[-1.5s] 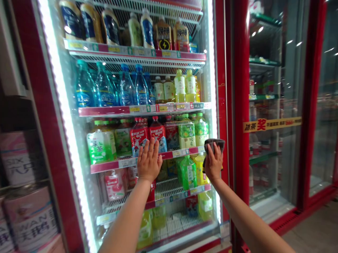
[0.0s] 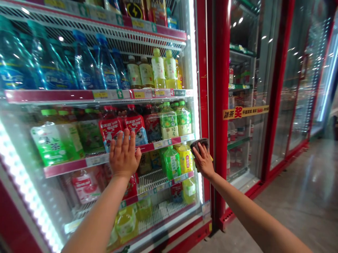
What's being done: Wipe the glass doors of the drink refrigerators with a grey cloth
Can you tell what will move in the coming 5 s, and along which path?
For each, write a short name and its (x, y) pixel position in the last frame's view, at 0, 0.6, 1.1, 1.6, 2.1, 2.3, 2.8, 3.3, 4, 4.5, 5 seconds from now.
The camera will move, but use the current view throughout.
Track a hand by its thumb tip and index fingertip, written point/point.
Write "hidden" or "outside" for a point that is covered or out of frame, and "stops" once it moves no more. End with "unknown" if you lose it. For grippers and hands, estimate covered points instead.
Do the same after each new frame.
grey and yellow cloth: (200, 149) (189, 157) (177, 160) (169, 165) (164, 160) (160, 145) (145, 147) (141, 147) (102, 162) (86, 166) (70, 178)
left hand: (139, 149)/(133, 134) (138, 150)/(133, 134) (138, 151)/(133, 136) (138, 152)/(133, 136) (132, 172)/(130, 152) (122, 194)/(113, 172) (120, 196)/(113, 172) (109, 209)/(100, 183) (84, 230)/(72, 200) (83, 229)/(80, 202) (77, 241)/(71, 215)
right hand: (197, 157)/(193, 147) (188, 166)/(179, 163) (179, 169)/(167, 169) (171, 174)/(158, 177) (165, 173)/(150, 173) (159, 158)/(146, 151) (145, 159)/(131, 155) (141, 161)/(124, 154) (101, 179)/(78, 174) (86, 183)/(60, 180) (70, 197)/(38, 199)

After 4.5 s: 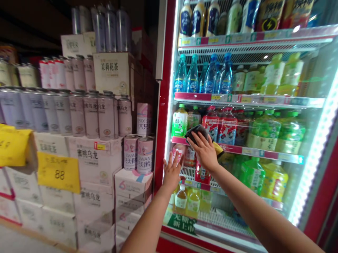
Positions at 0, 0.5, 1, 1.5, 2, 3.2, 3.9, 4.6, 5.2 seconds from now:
grey and yellow cloth: (200, 137) (191, 140) (178, 144) (165, 145) (160, 145) (181, 156) (198, 158) (226, 174) (232, 170)
left hand: (180, 176)/(184, 159) (178, 180)/(179, 163) (167, 182)/(167, 165) (169, 184)/(168, 166) (170, 185)/(167, 166) (168, 184)/(168, 165) (169, 183)/(167, 163) (202, 180)/(202, 159) (209, 179)/(210, 158)
right hand: (197, 148)/(187, 140) (188, 152)/(178, 144) (176, 155)/(167, 150) (164, 152)/(156, 151) (162, 155)/(156, 155) (179, 167)/(169, 159) (197, 172)/(187, 164) (221, 182)/(215, 170) (230, 181)/(220, 172)

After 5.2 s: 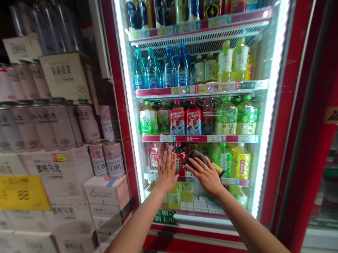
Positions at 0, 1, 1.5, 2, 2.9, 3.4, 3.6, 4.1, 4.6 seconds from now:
grey and yellow cloth: (198, 162) (241, 156) (267, 159) (274, 177) (267, 181) (245, 171) (270, 187) (259, 188) (245, 184)
left hand: (179, 173)/(175, 154) (208, 179)/(208, 156) (210, 176)/(209, 154) (211, 176)/(210, 159) (196, 196)/(198, 185) (202, 196)/(205, 185) (203, 197)/(206, 184) (199, 199)/(201, 183) (190, 196)/(195, 183)
right hand: (197, 173)/(186, 166) (238, 167)/(232, 155) (256, 168)/(258, 157) (264, 178)/(275, 169) (256, 183)/(267, 173) (241, 183)/(238, 171) (260, 188)/(267, 177) (253, 192)/(257, 181) (238, 190)/(239, 180)

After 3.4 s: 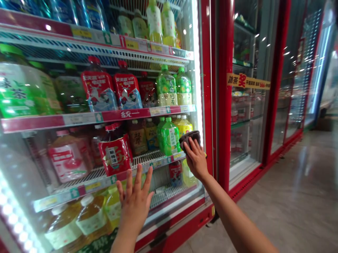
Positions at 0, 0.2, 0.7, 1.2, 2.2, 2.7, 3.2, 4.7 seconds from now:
grey and yellow cloth: (190, 142) (209, 148) (202, 152) (192, 152) (156, 172) (143, 182) (110, 188) outside
left hand: (154, 190)/(152, 171) (155, 191)/(154, 169) (151, 195)/(148, 171) (136, 199)/(138, 175) (121, 215)/(120, 188) (110, 221)/(100, 195) (91, 227)/(72, 201) outside/(2, 247)
right hand: (190, 155)/(185, 143) (204, 153)/(206, 140) (199, 158)/(200, 145) (188, 162)/(187, 150) (159, 186)/(143, 181) (145, 194)/(127, 192) (113, 202)/(85, 202) outside

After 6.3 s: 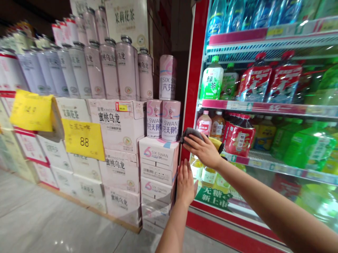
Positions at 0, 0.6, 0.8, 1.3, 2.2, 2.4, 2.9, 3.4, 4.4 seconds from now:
grey and yellow cloth: (194, 139) (207, 152) (211, 141) (245, 149) (271, 154) (299, 173) (319, 177) outside outside
left hand: (197, 179)/(190, 162) (193, 169)/(187, 157) (194, 168)/(189, 155) (205, 164)/(203, 150) (239, 168)/(243, 151) (246, 172)/(250, 154) (259, 178)/(265, 159) (265, 183)/(274, 164) (275, 188)/(305, 178)
right hand: (191, 152)/(182, 148) (203, 162)/(193, 156) (208, 153)/(198, 143) (240, 163)/(233, 150) (265, 169)/(259, 156) (281, 180)/(287, 168) (298, 184)/(307, 171) (321, 189)/(332, 177) outside

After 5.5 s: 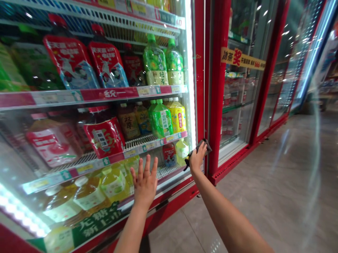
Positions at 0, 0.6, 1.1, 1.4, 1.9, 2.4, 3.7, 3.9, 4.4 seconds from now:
grey and yellow cloth: (199, 151) (190, 144) (179, 144) (162, 165) (140, 185) (122, 183) (75, 218) (43, 212) (7, 232)
left hand: (157, 177)/(158, 160) (149, 181)/(148, 164) (146, 185)/(142, 166) (142, 190)/(134, 172) (126, 202)/(111, 184) (113, 213)/(88, 196) outside/(20, 244) outside/(17, 250) outside
right hand: (195, 150)/(205, 141) (185, 150)/(189, 137) (173, 155)/(171, 144) (162, 177)/(151, 174) (142, 196)/(126, 198) (123, 198)/(103, 196) (79, 232)/(38, 249) (47, 231)/(1, 243) outside

